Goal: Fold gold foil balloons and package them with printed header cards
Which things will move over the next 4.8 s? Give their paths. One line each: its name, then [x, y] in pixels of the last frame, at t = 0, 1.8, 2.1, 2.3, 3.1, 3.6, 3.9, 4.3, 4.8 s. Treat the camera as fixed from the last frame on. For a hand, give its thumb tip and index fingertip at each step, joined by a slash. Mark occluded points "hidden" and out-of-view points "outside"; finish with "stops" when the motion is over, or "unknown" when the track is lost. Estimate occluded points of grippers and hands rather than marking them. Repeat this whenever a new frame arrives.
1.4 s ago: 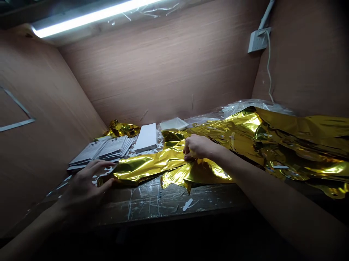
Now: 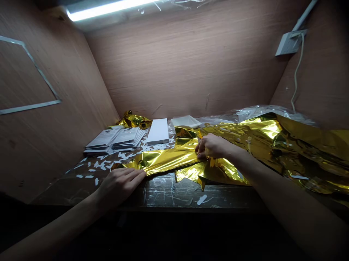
gold foil balloon: [177, 158] [172, 160] [171, 161] [171, 161] [171, 161] [175, 161] [175, 160] [168, 159] [172, 156]
left hand: [140, 176]/[146, 175] [118, 172]/[117, 164] [114, 173]/[114, 163] [110, 174]/[112, 163] [117, 183]/[125, 171] [142, 182]/[153, 181] [140, 181]/[149, 177] [146, 172]/[151, 168] [151, 174]/[157, 170]
right hand: [197, 159]/[198, 156] [198, 159]/[199, 157] [199, 159]/[199, 157] [199, 159]/[199, 157] [199, 159]/[199, 158] [200, 158]/[199, 158] [200, 158]/[198, 157] [175, 170]/[168, 156] [173, 164]/[178, 170]

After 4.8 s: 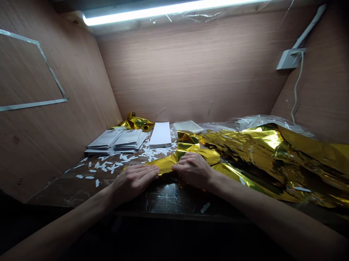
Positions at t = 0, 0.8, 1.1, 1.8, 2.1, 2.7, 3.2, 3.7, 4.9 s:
left hand: [155, 178]/[161, 174] [147, 179]/[156, 175] [139, 174]/[148, 174] [127, 173]/[132, 172] [138, 175]/[144, 172] [124, 169]/[126, 169] [141, 166]/[150, 154] [150, 174]/[157, 172] unknown
right hand: [177, 168]/[181, 175] [176, 171]/[176, 173] [176, 171]/[176, 173] [176, 171]/[176, 174] [176, 170]/[176, 174] [177, 172]/[178, 176] [180, 167]/[175, 169] [194, 150]/[193, 148] [199, 140]/[201, 134]

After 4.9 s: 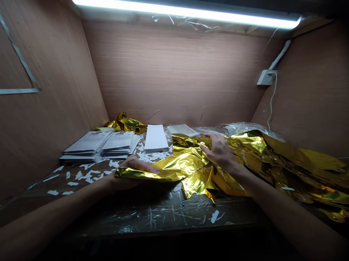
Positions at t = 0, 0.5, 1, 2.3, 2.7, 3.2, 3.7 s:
gold foil balloon: [179, 166] [174, 161] [183, 165] [185, 174] [177, 179] stops
right hand: [201, 145]/[202, 139] [181, 147]/[172, 158] [203, 144]/[202, 146] [199, 162]/[202, 168] [190, 174]/[178, 169] [190, 172]/[178, 167] [198, 179]/[179, 171]

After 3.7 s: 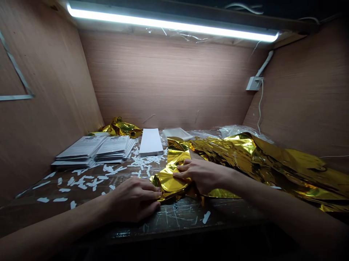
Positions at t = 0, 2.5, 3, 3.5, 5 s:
gold foil balloon: [171, 182] [186, 177] [181, 180] [181, 181] [184, 174]
left hand: [158, 201]/[164, 203] [168, 193]/[180, 189] [177, 186]/[179, 187] [182, 176]/[181, 168] [188, 187]/[190, 182]

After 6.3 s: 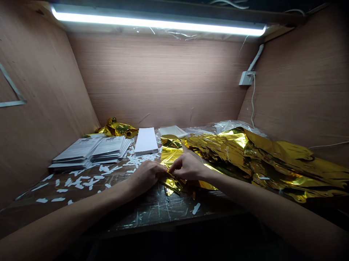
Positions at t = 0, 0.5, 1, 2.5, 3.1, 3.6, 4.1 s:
gold foil balloon: [172, 176] [172, 176] [172, 175] [170, 156] [174, 154] [177, 151] [179, 149]
white header card: hidden hidden hidden [146, 137] [158, 150] [159, 151] [162, 157]
right hand: [176, 173]/[168, 172] [174, 177]/[169, 176] [168, 172]/[165, 168] [172, 161]/[169, 154] [173, 157]/[172, 152] [176, 152]/[176, 148] [180, 148]/[181, 144]

